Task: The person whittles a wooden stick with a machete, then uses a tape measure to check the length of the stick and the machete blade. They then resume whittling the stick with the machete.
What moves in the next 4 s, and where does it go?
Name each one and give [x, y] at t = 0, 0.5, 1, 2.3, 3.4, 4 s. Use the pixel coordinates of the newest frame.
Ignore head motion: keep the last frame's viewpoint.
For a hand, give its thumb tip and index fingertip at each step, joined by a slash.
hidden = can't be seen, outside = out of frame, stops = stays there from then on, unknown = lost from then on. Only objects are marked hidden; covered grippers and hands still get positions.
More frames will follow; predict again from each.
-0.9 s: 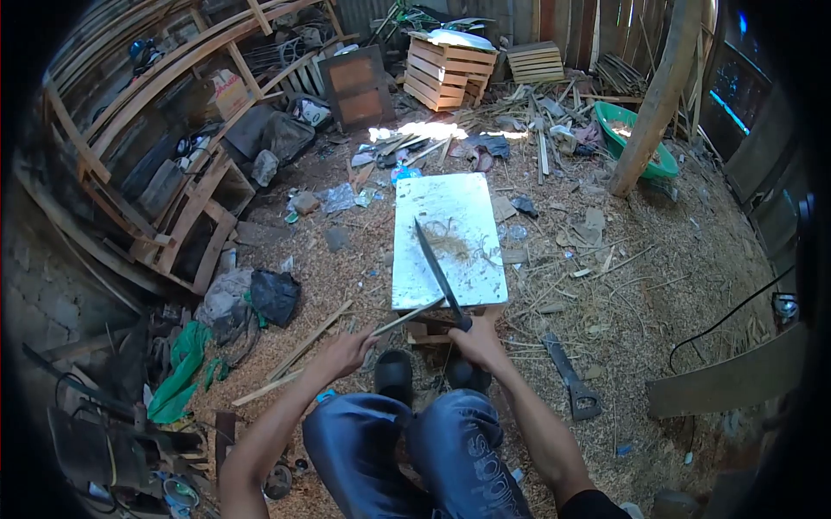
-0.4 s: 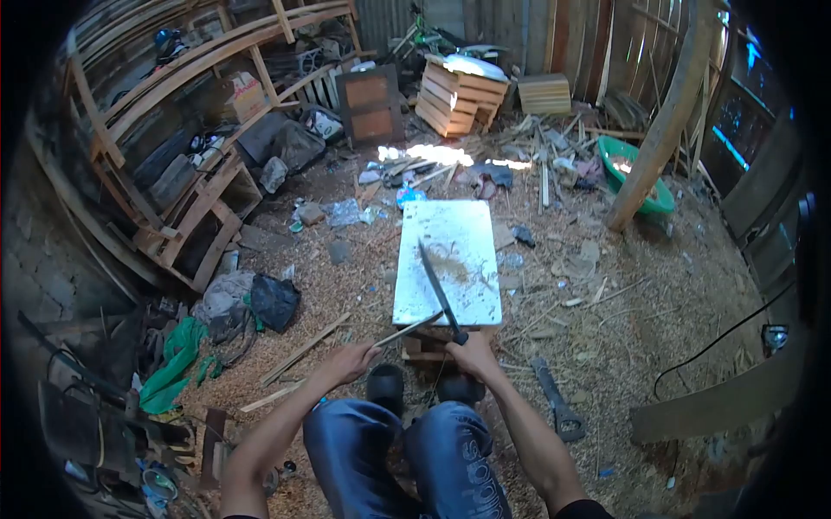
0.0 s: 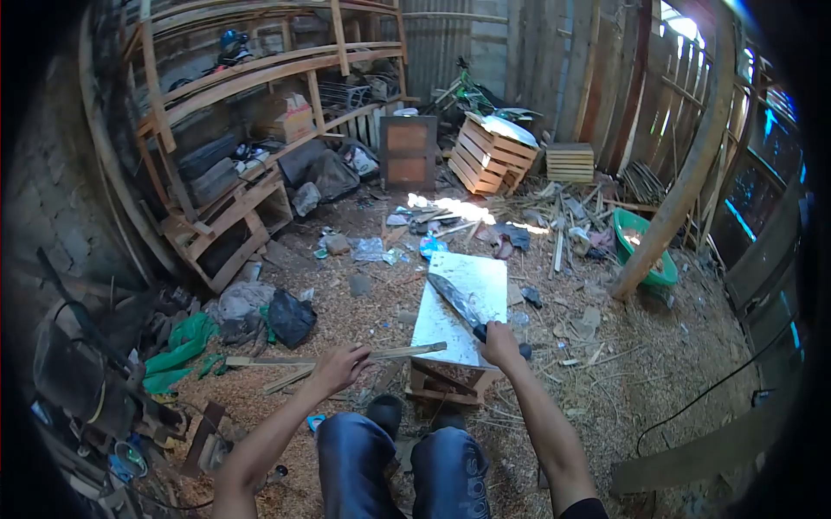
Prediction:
long flat wooden stick: [336, 357] [307, 351] [321, 349] [294, 368] [312, 370] [312, 370]
left hand: [373, 362]/[369, 353] [363, 355]/[361, 340] [288, 361]/[284, 349] [273, 388]/[274, 379] [348, 337]/[348, 327] [428, 348]/[430, 322]
right hand: [479, 342]/[488, 329] [407, 337]/[403, 315] [423, 345]/[420, 337] [341, 358]/[341, 352] [439, 376]/[436, 364] [485, 348]/[499, 327]

